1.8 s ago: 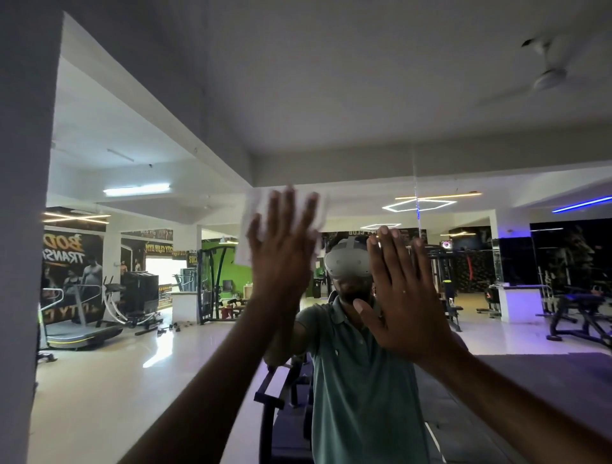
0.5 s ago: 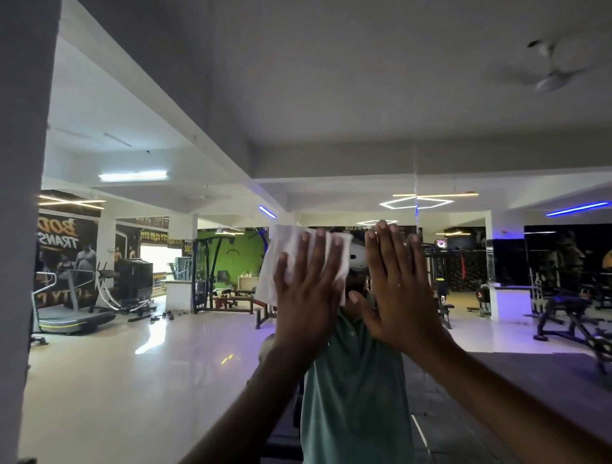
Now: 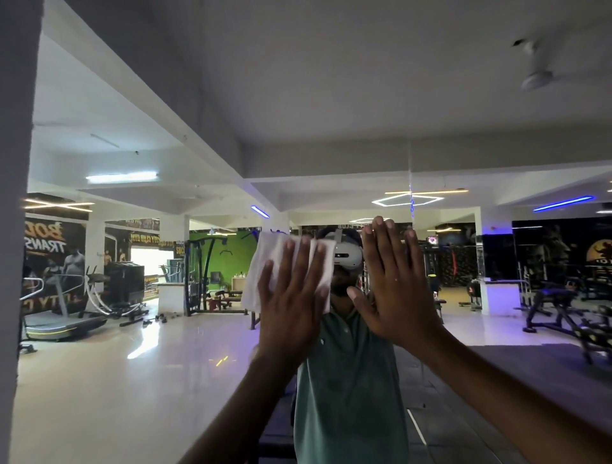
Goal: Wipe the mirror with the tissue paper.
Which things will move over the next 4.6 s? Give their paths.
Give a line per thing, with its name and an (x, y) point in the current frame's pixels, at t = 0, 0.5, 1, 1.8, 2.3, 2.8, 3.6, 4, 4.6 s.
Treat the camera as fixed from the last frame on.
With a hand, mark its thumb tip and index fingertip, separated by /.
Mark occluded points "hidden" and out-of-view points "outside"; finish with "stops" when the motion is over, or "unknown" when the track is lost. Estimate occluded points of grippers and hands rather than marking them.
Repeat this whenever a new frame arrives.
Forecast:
white tissue paper: (289, 274) (288, 280) (290, 275) (296, 239) (294, 217) (289, 198) (339, 156) (374, 199) (367, 197)
left hand: (318, 282)/(315, 245) (319, 291)/(316, 253) (323, 284)/(318, 246) (339, 251)/(332, 210) (323, 237)/(323, 198) (321, 197)/(309, 163) (370, 167)/(365, 130) (409, 212)/(405, 171) (403, 203)/(392, 164)
right hand: (352, 279)/(373, 227) (351, 280)/(372, 228) (352, 280)/(373, 228) (352, 279)/(375, 229) (384, 284)/(390, 230) (415, 285)/(439, 230) (416, 284)/(442, 230) (416, 283)/(443, 231) (432, 318)/(456, 265)

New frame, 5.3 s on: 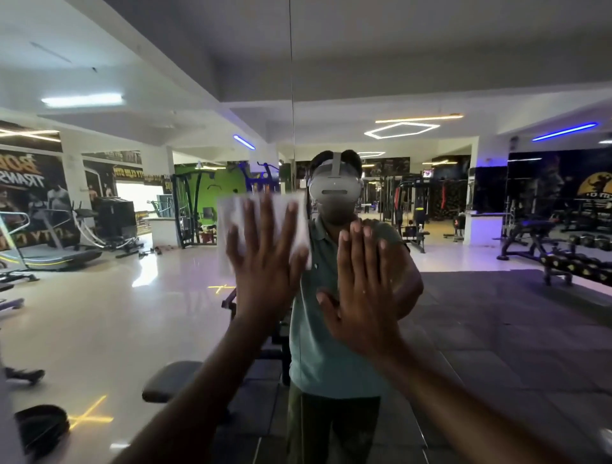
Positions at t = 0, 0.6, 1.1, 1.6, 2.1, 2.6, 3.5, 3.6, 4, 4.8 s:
white tissue paper: (264, 232) (260, 313) (202, 315) (191, 356) (205, 403) (252, 409) (315, 134) (298, 106) (318, 69) (319, 52)
left hand: (299, 245)/(285, 206) (286, 333)/(278, 294) (237, 323)/(217, 290) (226, 360)/(192, 331) (228, 389)/(192, 381) (293, 409)/(260, 380) (359, 157)/(366, 113) (334, 110)/(322, 63) (363, 68)/(349, 14) (352, 58)/(342, 5)
right hand: (323, 283)/(351, 235) (324, 352)/(348, 305) (323, 381)/(346, 329) (330, 410)/(343, 360) (322, 413)/(344, 365) (326, 412)/(344, 364) (406, 176)/(443, 116) (420, 154)/(466, 91) (422, 144)/(466, 90) (448, 174)/(497, 120)

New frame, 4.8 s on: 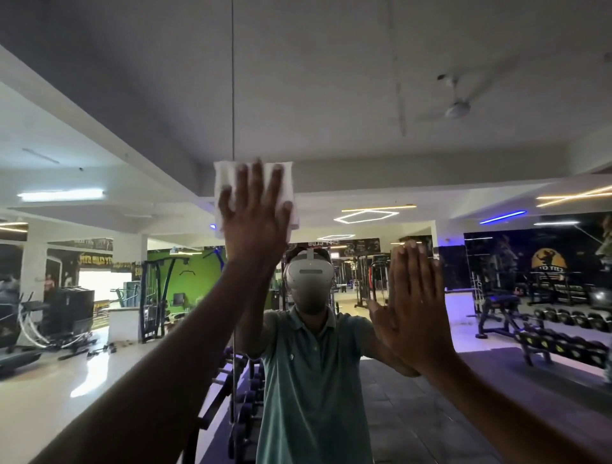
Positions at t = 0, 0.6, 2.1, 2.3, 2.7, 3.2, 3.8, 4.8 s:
white tissue paper: (255, 197) (320, 229) (293, 226) (290, 218) (275, 280) (272, 305) (272, 293) (386, 275)
left hand: (282, 202)/(272, 167) (295, 221)/(314, 202) (232, 268)/(209, 231) (233, 276)/(213, 235) (206, 283)/(210, 240) (207, 282)/(210, 242) (216, 283)/(209, 242) (231, 289)/(215, 249)
right hand: (372, 291)/(402, 247) (359, 235)/(362, 238) (256, 235)/(274, 188) (264, 239)/(258, 194) (244, 293)/(240, 248) (238, 312)/(244, 265) (237, 305)/(242, 257) (357, 268)/(388, 232)

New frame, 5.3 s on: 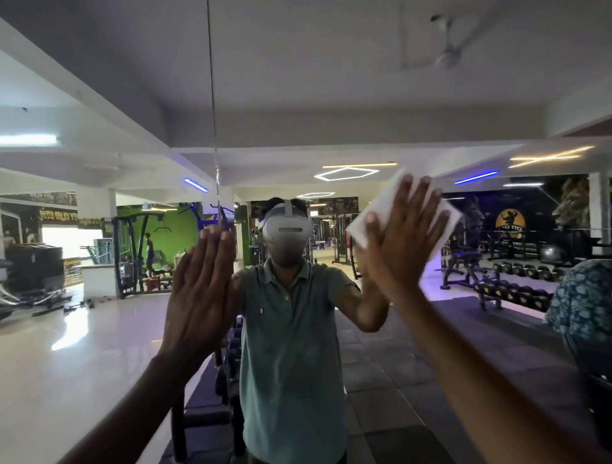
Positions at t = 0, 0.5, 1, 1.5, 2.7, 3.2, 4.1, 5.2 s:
white tissue paper: (404, 222) (276, 190) (283, 325) (269, 322) (294, 356) (307, 328) (283, 395) (272, 383)
left hand: (235, 275)/(223, 233) (197, 288)/(186, 247) (197, 288)/(187, 249) (206, 290)/(186, 251) (214, 344)/(188, 305) (201, 378)/(186, 335) (200, 384)/(175, 345) (198, 385)/(173, 350)
right hand: (374, 208)/(411, 178) (239, 190)/(254, 147) (253, 340)/(252, 293) (237, 337)/(240, 288) (260, 378)/(265, 328) (265, 333)/(289, 292) (257, 414)/(255, 367) (237, 403)/(245, 355)

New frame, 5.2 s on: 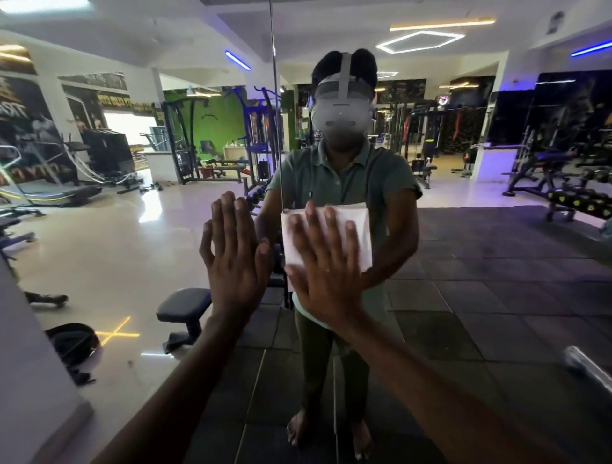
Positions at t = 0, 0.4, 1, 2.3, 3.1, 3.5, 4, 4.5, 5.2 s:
white tissue paper: (327, 244) (361, 276) (349, 278) (315, 211) (476, 297) (345, 312) (340, 329) (392, 344) (339, 346)
left hand: (257, 238)/(231, 203) (258, 240)/(232, 204) (256, 242)/(233, 206) (253, 254)/(235, 214) (284, 264)/(257, 230) (282, 264)/(255, 229) (275, 329)/(260, 295) (287, 329)/(262, 295) (278, 327)/(258, 297)
right hand: (293, 257)/(302, 215) (330, 282)/(340, 242) (319, 287)/(327, 247) (280, 220)/(289, 175) (447, 293)/(487, 267) (317, 332)/(315, 295) (307, 332)/(329, 300) (370, 327)/(414, 322) (303, 343)/(345, 322)

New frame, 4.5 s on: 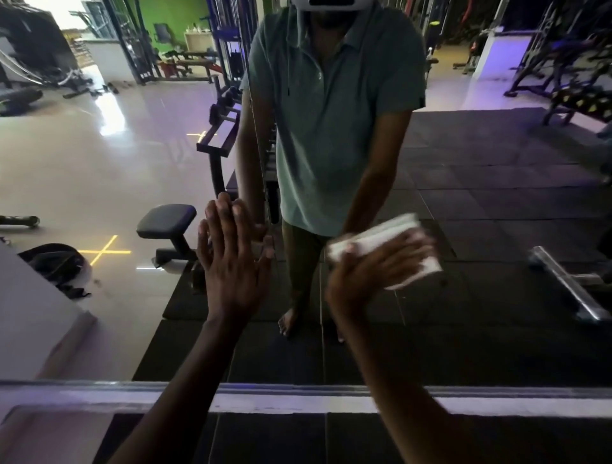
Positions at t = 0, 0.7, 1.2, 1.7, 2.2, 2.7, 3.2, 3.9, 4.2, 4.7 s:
white tissue paper: (385, 254) (327, 257) (343, 266) (424, 272) (426, 278) (319, 270) (312, 258) (197, 1) outside outside
left hand: (266, 242)/(232, 203) (256, 240)/(228, 206) (252, 243)/(226, 208) (255, 245)/(228, 210) (268, 302)/(247, 267) (238, 310)/(243, 264) (222, 250)/(183, 209) (95, 137)/(48, 68) (140, 156)/(105, 108) (83, 115)/outside
right hand: (363, 236)/(412, 229) (286, 256)/(333, 231) (309, 264)/(353, 241) (403, 267)/(444, 251) (404, 288)/(411, 258) (291, 288)/(293, 252) (288, 273)/(281, 239) (153, 60)/outside outside outside

